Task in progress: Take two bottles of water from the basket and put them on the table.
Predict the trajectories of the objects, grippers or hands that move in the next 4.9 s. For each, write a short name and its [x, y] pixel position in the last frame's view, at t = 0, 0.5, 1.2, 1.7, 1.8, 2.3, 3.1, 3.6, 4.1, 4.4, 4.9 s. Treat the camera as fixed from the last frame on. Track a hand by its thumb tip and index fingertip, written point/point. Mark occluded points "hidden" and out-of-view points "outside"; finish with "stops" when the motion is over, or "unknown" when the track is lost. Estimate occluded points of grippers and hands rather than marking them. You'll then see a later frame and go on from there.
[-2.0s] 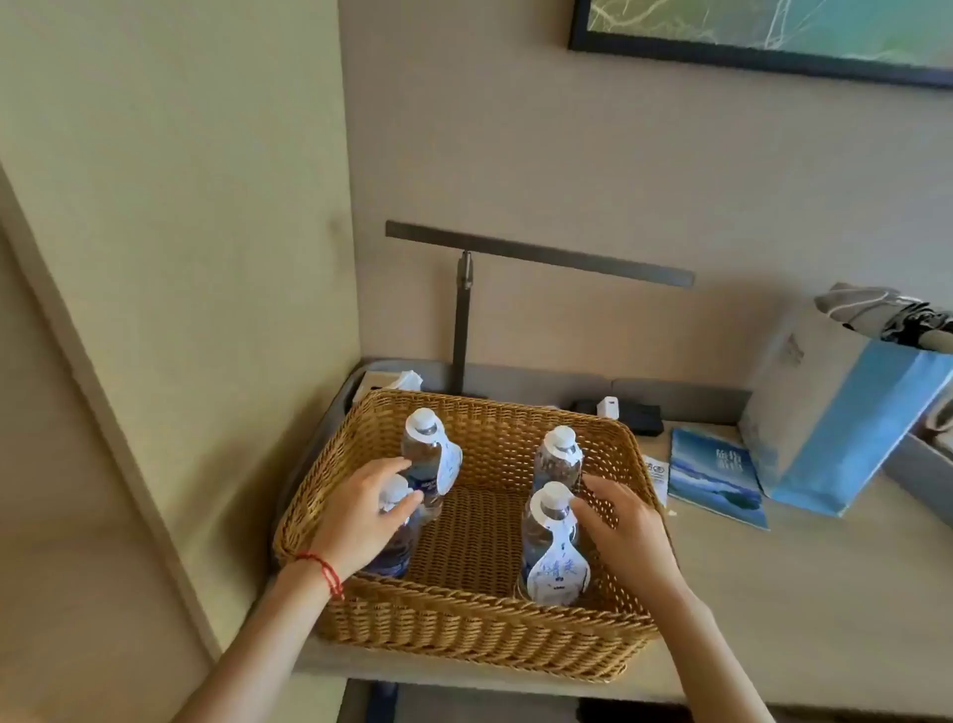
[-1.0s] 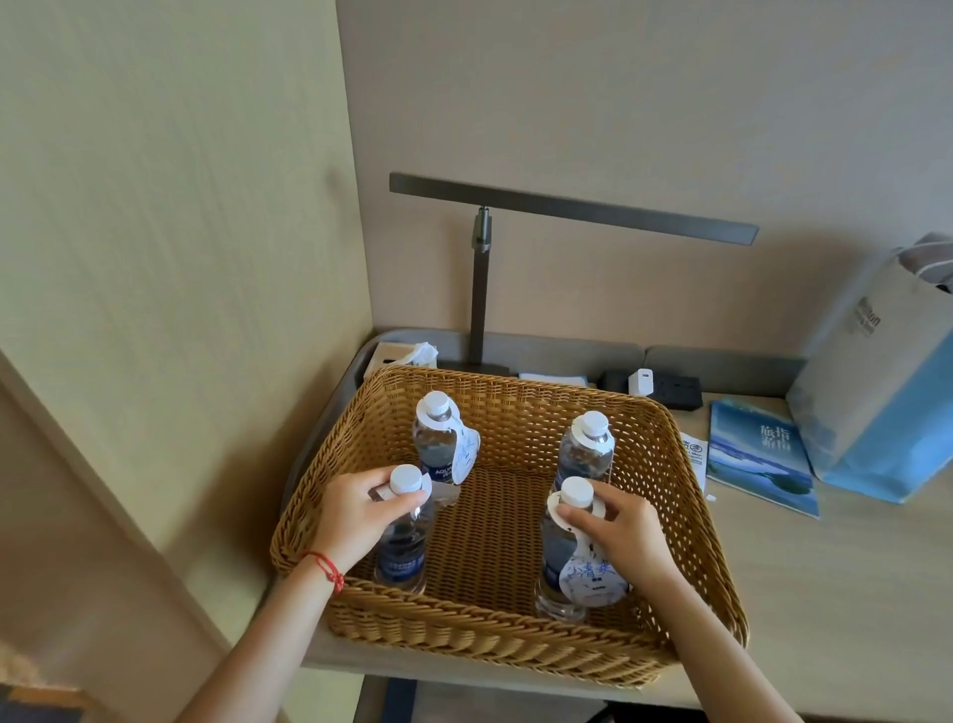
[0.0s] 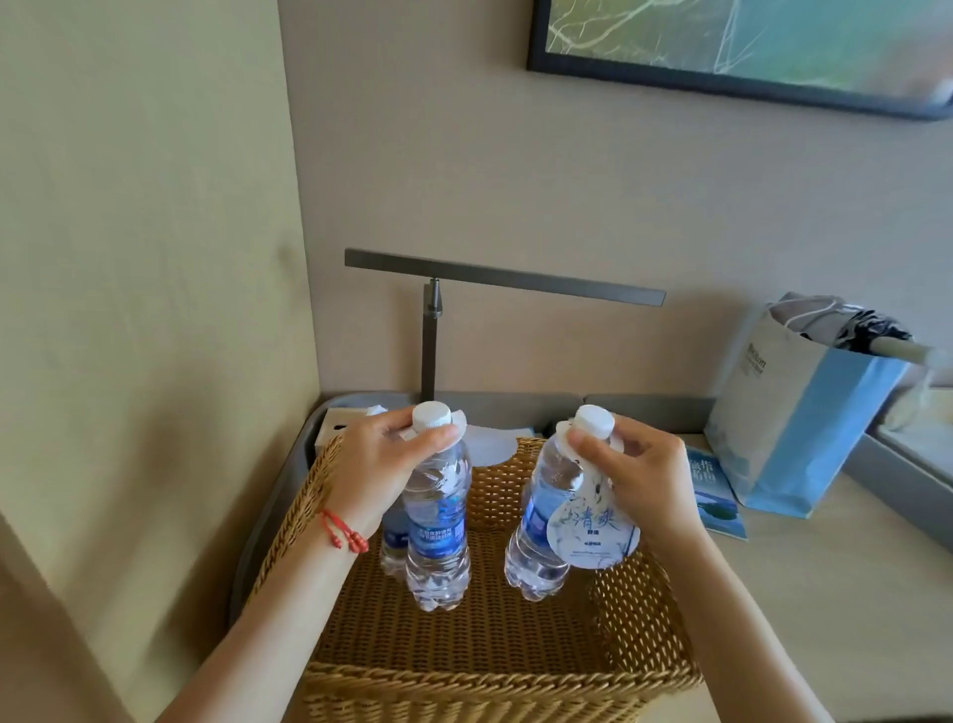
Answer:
clear water bottle with blue label: [436, 511] [552, 512] outside outside outside [882, 522] [748, 521] [738, 517] [730, 520] stops
clear water bottle with blue label: [554, 507] [718, 537] outside outside outside outside [804, 519] [787, 519] stops
white paper bottle neck tag: [481, 443] [613, 442] outside outside outside [889, 483] [739, 482] [731, 478] [721, 480] [710, 486] [710, 486]
white paper bottle neck tag: [591, 522] [776, 570] outside outside outside outside [841, 530] [822, 528] stops
left hand: [456, 426]/[452, 416] [599, 414]/[584, 397] outside outside outside [915, 465]/[912, 449] [756, 480]/[762, 457] [747, 481]/[756, 454] [751, 480]/[728, 456] [766, 485]/[740, 459] [732, 547]/[695, 516]
right hand: [572, 428]/[576, 434] [763, 437]/[766, 443] outside outside outside outside [822, 481]/[836, 468] [808, 479]/[814, 466] [822, 479]/[815, 458] [844, 468]/[829, 449] [794, 508]/[777, 479]

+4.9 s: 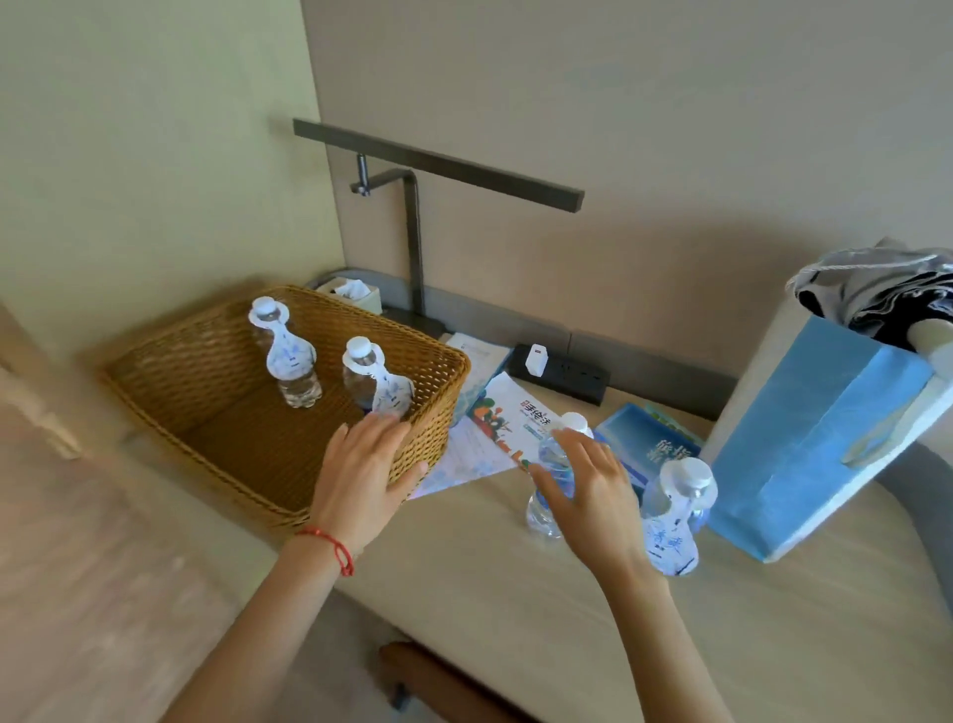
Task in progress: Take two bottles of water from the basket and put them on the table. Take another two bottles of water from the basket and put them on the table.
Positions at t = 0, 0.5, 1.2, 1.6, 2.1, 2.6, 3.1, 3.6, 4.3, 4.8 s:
clear water bottle with blue label: [286, 355] [286, 355] [286, 355] [286, 355] [288, 359] [294, 360] [289, 362] [271, 338] [174, 308] [115, 368]
clear water bottle with blue label: [371, 382] [371, 382] [371, 382] [371, 382] [365, 393] [369, 395] [370, 395] [331, 366] [212, 323] [77, 474]
white paper bottle neck tag: [287, 350] [287, 350] [287, 350] [287, 350] [292, 353] [295, 357] [295, 353] [276, 328] [171, 287] [94, 365]
white paper bottle neck tag: [389, 389] [389, 389] [389, 389] [389, 389] [389, 378] [384, 409] [385, 412] [354, 380] [231, 336] [56, 548]
left hand: [419, 460]/[408, 420] [234, 453]/[221, 415] [156, 381]/[164, 347] [210, 319]/[216, 296] [265, 307]/[275, 292] [278, 319]/[287, 303] [276, 313]/[279, 305] [249, 276]/[249, 274] [115, 213]/[132, 206] [2, 262]/[62, 260]
right hand: [532, 466]/[552, 435] [354, 452]/[384, 417] [274, 393]/[313, 366] [322, 343]/[355, 324] [347, 346]/[377, 333] [350, 359]/[368, 342] [353, 355]/[371, 345] [313, 308]/[333, 306] [168, 237]/[181, 235] [7, 357]/[16, 369]

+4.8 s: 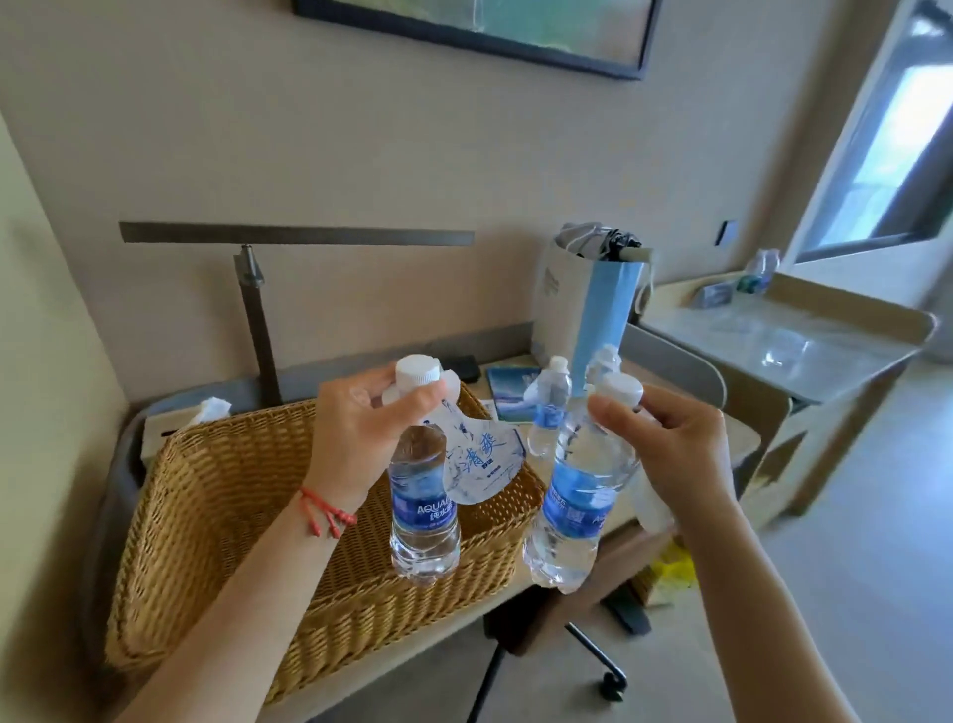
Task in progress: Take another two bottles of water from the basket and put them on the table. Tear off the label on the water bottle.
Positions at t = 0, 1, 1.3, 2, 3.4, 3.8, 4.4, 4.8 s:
clear water bottle with blue label: [423, 480] outside outside [793, 390] [692, 371] stops
clear water bottle with blue label: [585, 486] outside outside [898, 409] [750, 358] [748, 364] [755, 361] [738, 376]
white paper bottle neck tag: [476, 452] outside outside [842, 375] [721, 353] [727, 352] [748, 332] [748, 332]
white paper bottle neck tag: [648, 496] outside outside [933, 395] [756, 356] stops
left hand: [443, 382]/[439, 368] outside outside [815, 358]/[800, 349] [688, 359]/[678, 346] [690, 358]/[682, 346] [747, 358]/[737, 343] [746, 377]/[726, 359]
right hand: [589, 397]/[592, 403] outside outside [897, 377]/[901, 371] [733, 355]/[740, 341] [730, 360]/[736, 347] [759, 352]/[755, 348] [747, 364]/[743, 349]

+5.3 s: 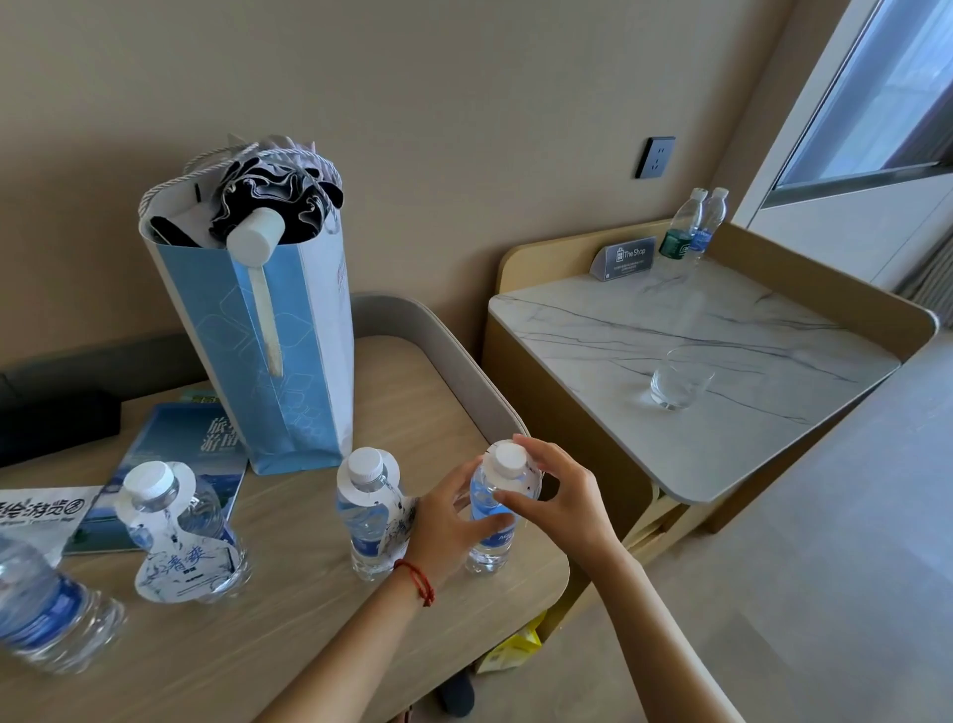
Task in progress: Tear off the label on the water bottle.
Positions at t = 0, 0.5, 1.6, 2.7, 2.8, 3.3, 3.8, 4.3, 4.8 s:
clear water bottle with blue label: [496, 507] [494, 510] [489, 505] [476, 497] stops
white paper bottle neck tag: [395, 519] [395, 519] [395, 519] [395, 519] [395, 519] [395, 519] [395, 519] [369, 532] [360, 501]
white paper bottle neck tag: [527, 484] [518, 465] [527, 538] [516, 533] [517, 534] [545, 569] stops
left hand: [512, 508]/[493, 456] [512, 509]/[493, 462] [498, 517]/[474, 458] [488, 507]/[454, 449] [486, 509]/[451, 452] [469, 530]/[448, 485] [356, 515]/[324, 468] [385, 523]/[362, 464] [381, 525]/[360, 471]
right hand: [491, 489]/[510, 434] [495, 470]/[510, 420] [512, 543]/[527, 515] [502, 535]/[516, 502] [505, 537]/[518, 502] [508, 512]/[538, 455] [388, 518]/[408, 469] [341, 502]/[372, 430] [340, 489]/[367, 423]

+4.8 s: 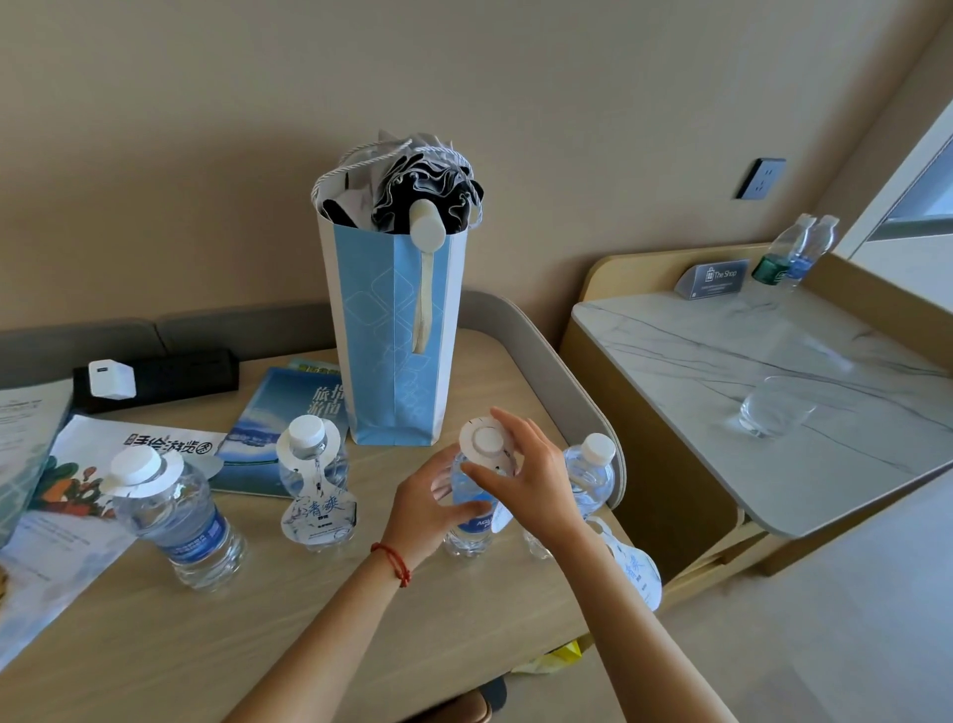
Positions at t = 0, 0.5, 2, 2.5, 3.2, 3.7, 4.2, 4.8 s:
white paper bottle neck tag: [317, 507] [317, 507] [317, 507] [317, 507] [317, 507] [317, 507] [326, 502] [335, 488]
white paper bottle neck tag: [496, 477] [538, 526] [516, 597] [459, 616] [445, 615] stops
left hand: [493, 504]/[476, 451] [490, 504]/[467, 445] [455, 538]/[432, 487] [402, 560]/[385, 520] [332, 573]/[312, 534] [289, 495]/[271, 460] [299, 473]/[285, 433] [299, 473]/[285, 435]
right hand: [463, 464]/[489, 407] [507, 521]/[533, 459] [482, 583]/[500, 533] [418, 604]/[430, 550] [371, 536]/[386, 486] [359, 440]/[353, 461] [337, 429]/[326, 433] [337, 418]/[326, 420]

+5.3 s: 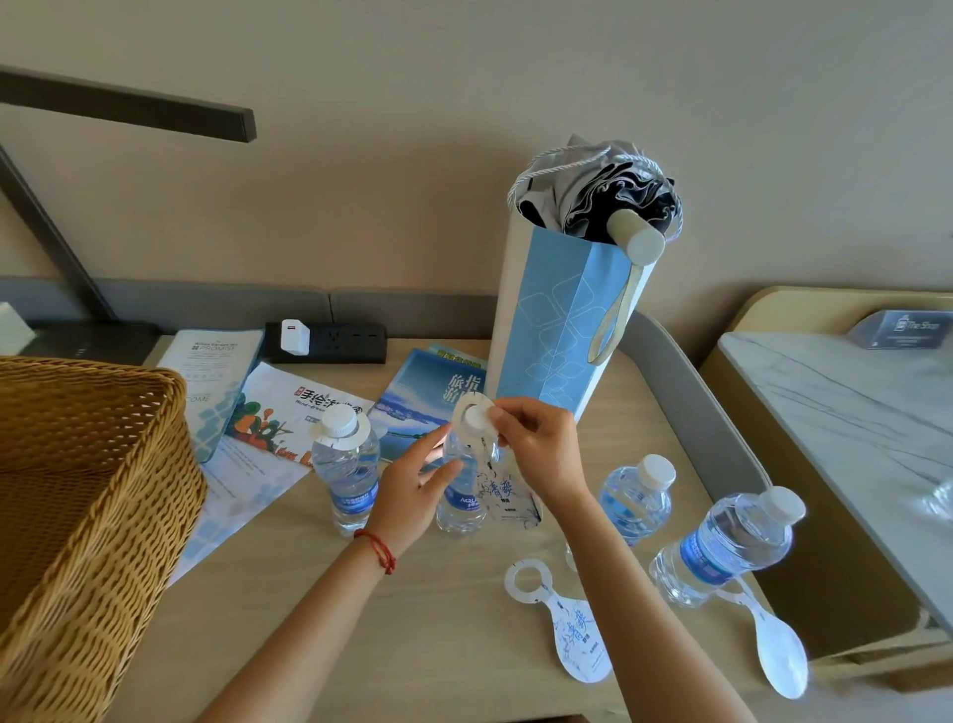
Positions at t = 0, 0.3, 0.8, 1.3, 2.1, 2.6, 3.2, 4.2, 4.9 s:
white paper bottle neck tag: [362, 426] [362, 426] [362, 426] [362, 426] [365, 428] [361, 416] [350, 401] [396, 552] [395, 553]
white paper bottle neck tag: [503, 480] [507, 483] [503, 588] [495, 613] stops
left hand: [456, 456]/[443, 419] [456, 459]/[445, 419] [455, 460]/[445, 421] [455, 461]/[443, 421] [331, 488]/[300, 451] [345, 466]/[311, 432] [345, 466]/[315, 431] [344, 471]/[316, 435] [354, 476]/[321, 434]
right hand: [496, 408]/[483, 409] [536, 432]/[528, 432] [529, 518]/[519, 522] [515, 502]/[514, 491] [378, 430]/[371, 453] [367, 419]/[357, 424] [356, 403]/[345, 408] [418, 584]/[411, 594] [452, 485]/[491, 450]

